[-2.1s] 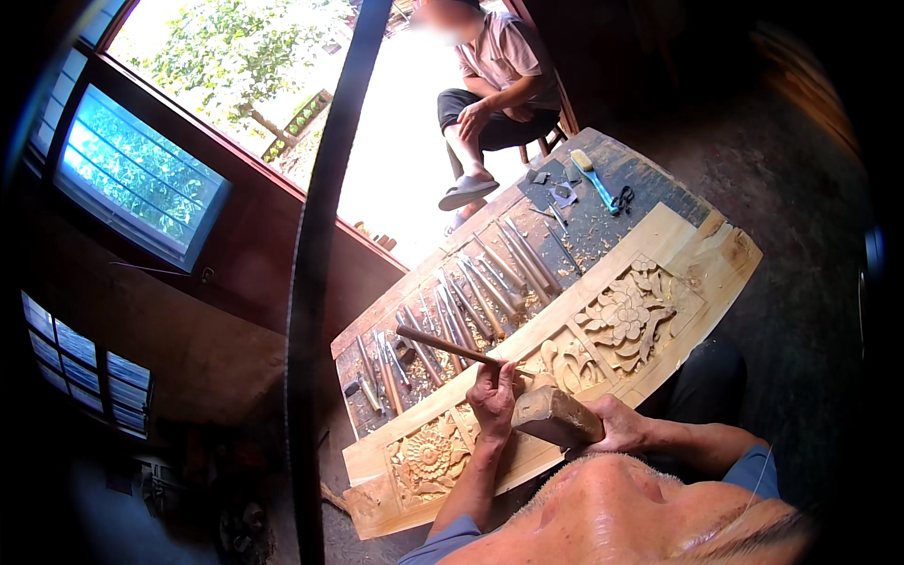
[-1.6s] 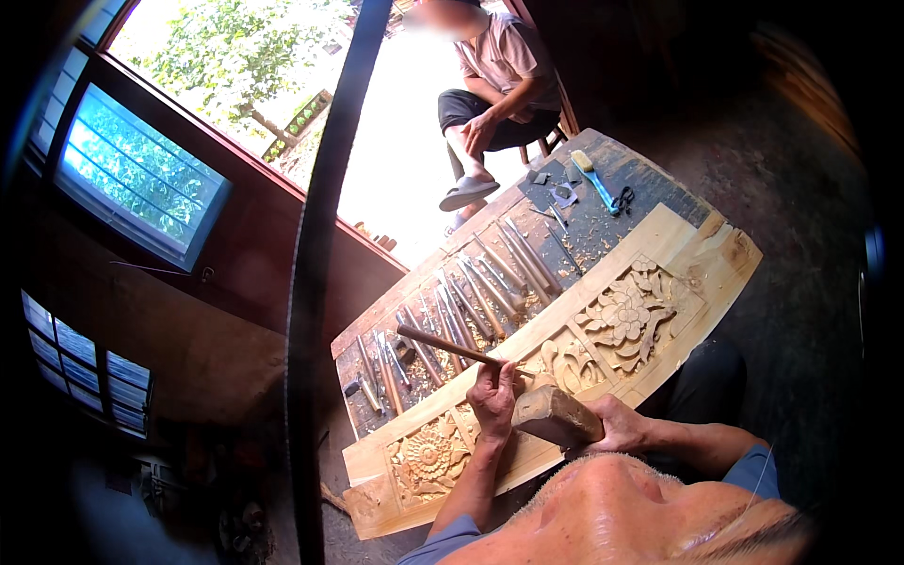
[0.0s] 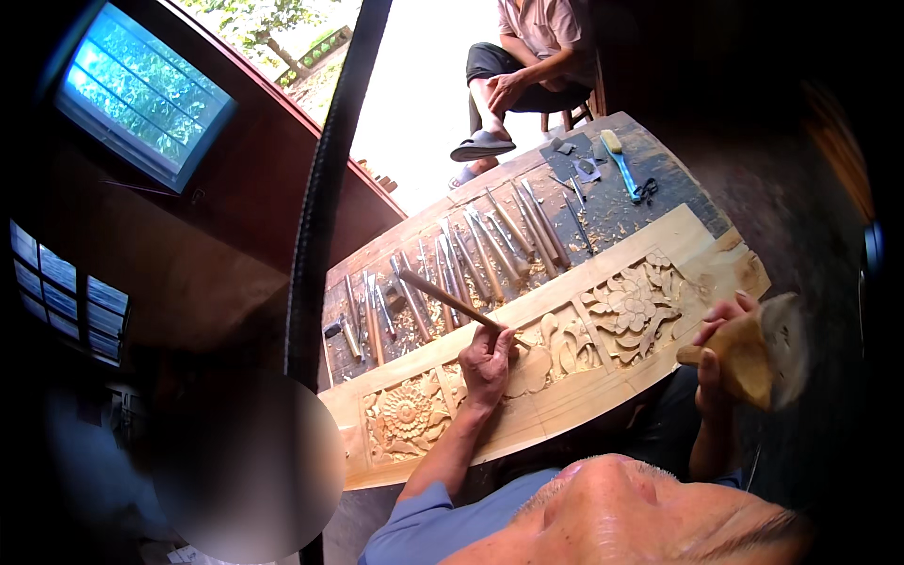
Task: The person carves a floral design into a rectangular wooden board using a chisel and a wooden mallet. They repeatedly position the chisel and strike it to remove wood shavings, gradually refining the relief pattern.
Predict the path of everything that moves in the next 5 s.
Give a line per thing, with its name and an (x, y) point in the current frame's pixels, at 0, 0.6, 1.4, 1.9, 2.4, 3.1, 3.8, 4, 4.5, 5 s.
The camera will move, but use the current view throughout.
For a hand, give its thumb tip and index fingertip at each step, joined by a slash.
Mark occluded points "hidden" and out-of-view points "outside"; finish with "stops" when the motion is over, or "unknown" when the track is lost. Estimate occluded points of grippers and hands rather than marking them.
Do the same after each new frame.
wooden mallet: (749, 353) (811, 319) (844, 345) (829, 344) (677, 324) (671, 326) stops
right hand: (705, 346)/(733, 290) (808, 305)/(822, 254) unknown

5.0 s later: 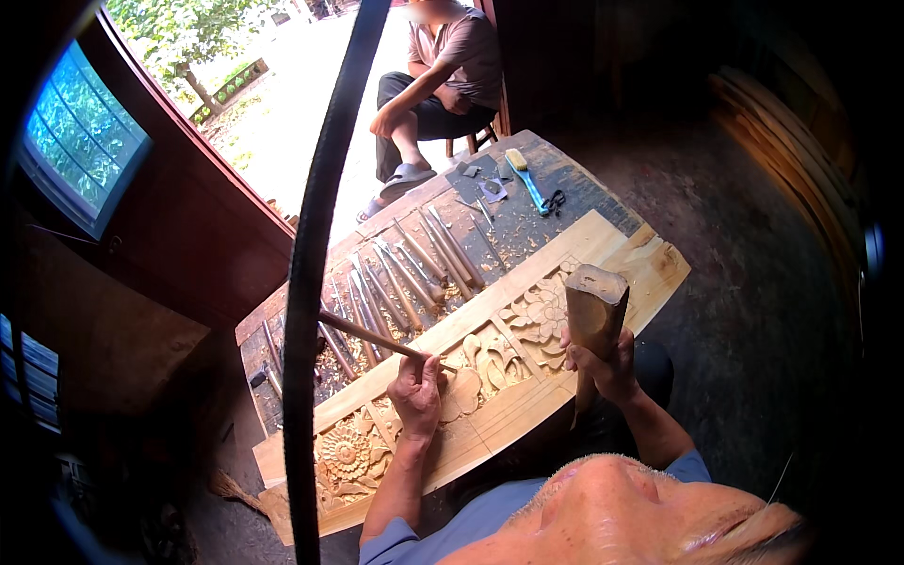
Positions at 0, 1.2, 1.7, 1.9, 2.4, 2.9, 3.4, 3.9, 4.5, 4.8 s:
long wooden-handled chisel: (383, 342) (251, 352) (263, 331) (267, 321) (292, 307) (404, 330) (400, 333) (404, 330) (420, 343) (426, 355)
wooden mallet: (595, 325) (607, 313) (589, 321) (590, 317) (607, 314) (622, 310) stops
left hand: (433, 356)/(431, 359) (289, 345)/(292, 353) (294, 329)/(294, 339) (294, 325)/(294, 336) (358, 313)/(364, 316) (464, 331)/(459, 321) (460, 333)/(458, 326) (464, 343)/(460, 338) (483, 347)/(482, 335) (483, 352)/(484, 339)
right hand: (572, 347)/(569, 325) (588, 337)/(583, 301) (573, 346)/(570, 333) (574, 346)/(570, 334) (585, 343)/(580, 312) (597, 338)/(590, 301) (595, 340)/(589, 303) (596, 342)/(587, 328) (596, 340)/(588, 306) (594, 342)/(588, 304)

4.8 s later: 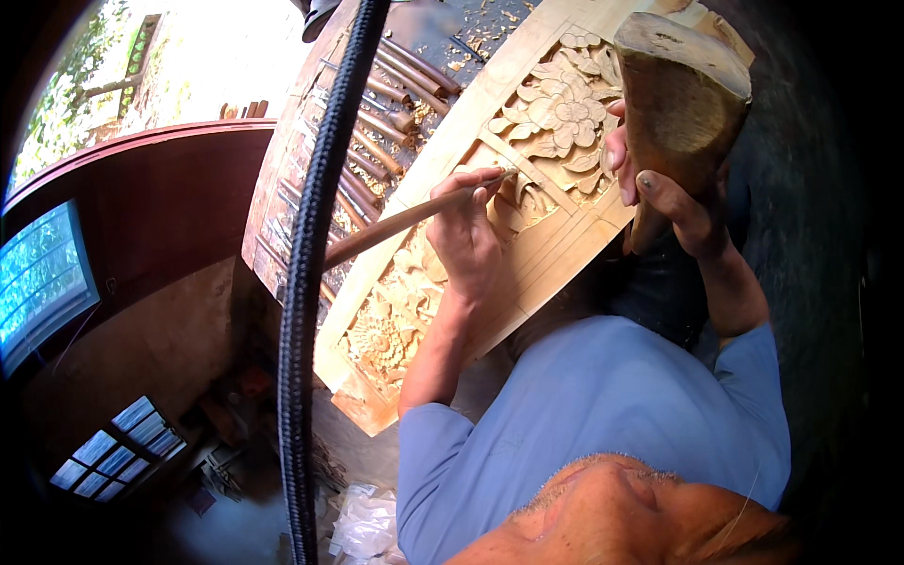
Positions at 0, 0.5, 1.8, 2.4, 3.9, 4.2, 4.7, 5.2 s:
long wooden-handled chisel: (404, 220) (409, 236) (449, 151) (385, 173) hidden (481, 138) (472, 131) (371, 162)
wooden mallet: (677, 116) (654, 119) (384, 238) (626, 153) (542, 196) (545, 131) (536, 112) (675, 35)
left hand: (480, 189)/(475, 172) (490, 190)/(483, 177) (502, 165)/(497, 156) (472, 166)/(465, 160) (506, 163)/(498, 158) (508, 162)/(499, 161) (508, 158)/(497, 154) (458, 158)/(450, 154)
right hand: (640, 175)/(619, 102) (625, 173)/(608, 126) (407, 141)/(338, 76) (573, 158)/(580, 2) (620, 138)/(572, 60) (613, 78)/outside (630, 74)/outside (645, 49)/outside

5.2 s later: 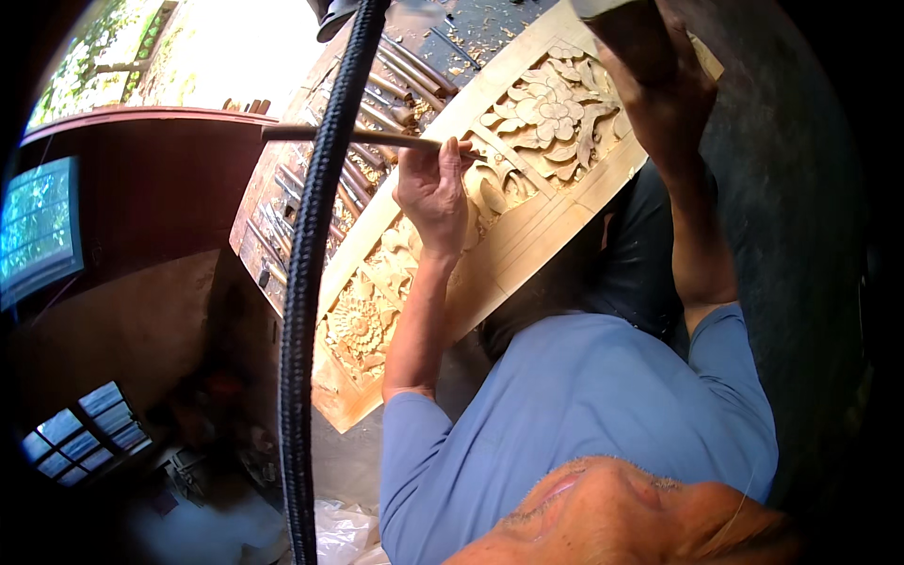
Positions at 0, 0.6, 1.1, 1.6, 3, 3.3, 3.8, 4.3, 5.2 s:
long wooden-handled chisel: (373, 138) (388, 148) (454, 98) (508, 101) (404, 178) stops
wooden mallet: (636, 34) (593, 47) (596, 45) (607, 49) (580, 73) (578, 73) (574, 81) (568, 100) (567, 113)
left hand: (451, 141)/(444, 138) (467, 150)/(447, 143) (497, 138)/(478, 134) (504, 143)/(496, 132) (472, 181)/(459, 173) stops
right hand: (613, 47)/outside (578, 51)/outside (585, 40)/outside (607, 32)/outside (584, 87)/(570, 32) (581, 87)/(568, 35) (572, 94)/(563, 46) (576, 109)/(557, 66) (575, 128)/(555, 80)

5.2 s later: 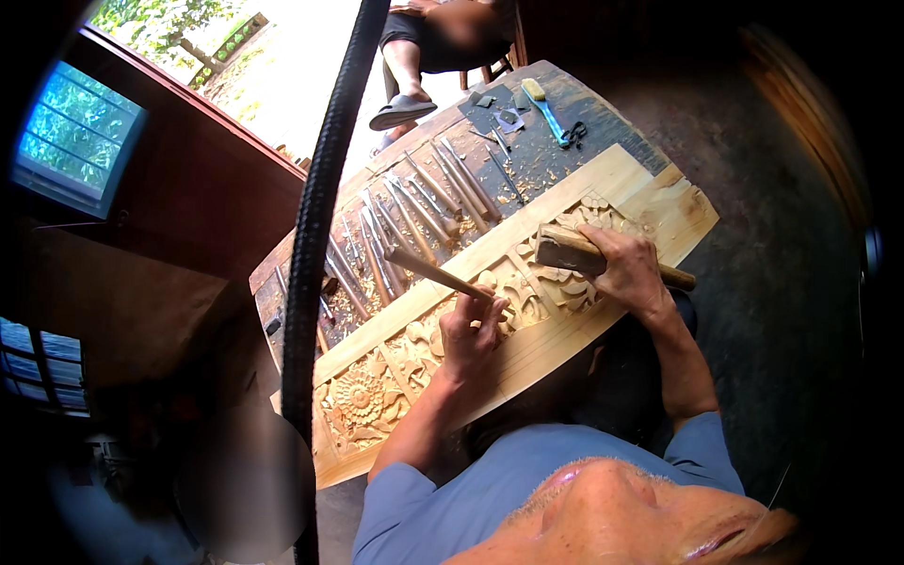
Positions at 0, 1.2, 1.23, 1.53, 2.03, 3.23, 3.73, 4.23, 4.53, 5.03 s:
wooden mallet: (586, 256) (588, 259) (587, 259) (588, 259) (587, 259) (583, 249) (576, 307) (570, 303) (568, 299) (597, 252)
right hand: (590, 269)/(583, 227) (585, 272)/(581, 232) (584, 272)/(581, 232) (585, 273)/(582, 232) (584, 274)/(581, 235) (589, 251)/(599, 214) (577, 290)/(593, 257) (573, 295)/(581, 259) (573, 292)/(582, 257) (590, 259)/(611, 222)

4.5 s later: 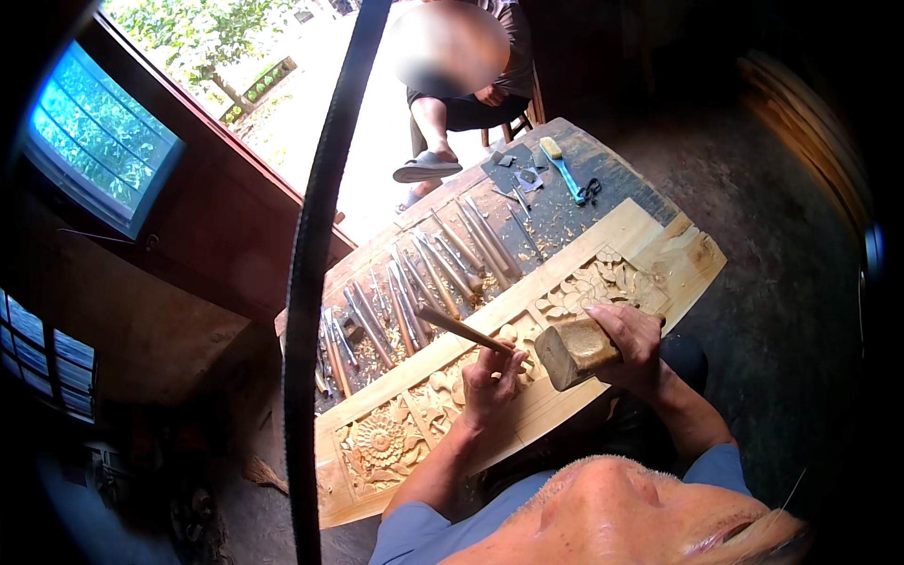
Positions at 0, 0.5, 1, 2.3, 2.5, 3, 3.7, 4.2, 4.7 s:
long wooden-handled chisel: (470, 335) (459, 334) (453, 347) (528, 288) (536, 289) (532, 294) (457, 307) (470, 307) (479, 313)
wooden mallet: (583, 349) (609, 304) (619, 286) (642, 242) (605, 224) (614, 228) (620, 256) (615, 257) (605, 263)
left hand: (522, 354)/(511, 343) (521, 356)/(513, 347) (512, 340)/(502, 333) (538, 328)/(538, 315) (540, 328)/(537, 313) (539, 331)/(537, 313) (522, 324)/(514, 321) (530, 329)/(523, 325) (530, 331)/(525, 327)
right hand: (588, 342)/(595, 309) (603, 311)/(622, 275) (613, 299)/(633, 261) (630, 262)/(648, 212) (628, 240)/(624, 190) (615, 226)/(616, 178) (613, 264)/(629, 221) (610, 269)/(626, 222) (611, 272)/(618, 228)

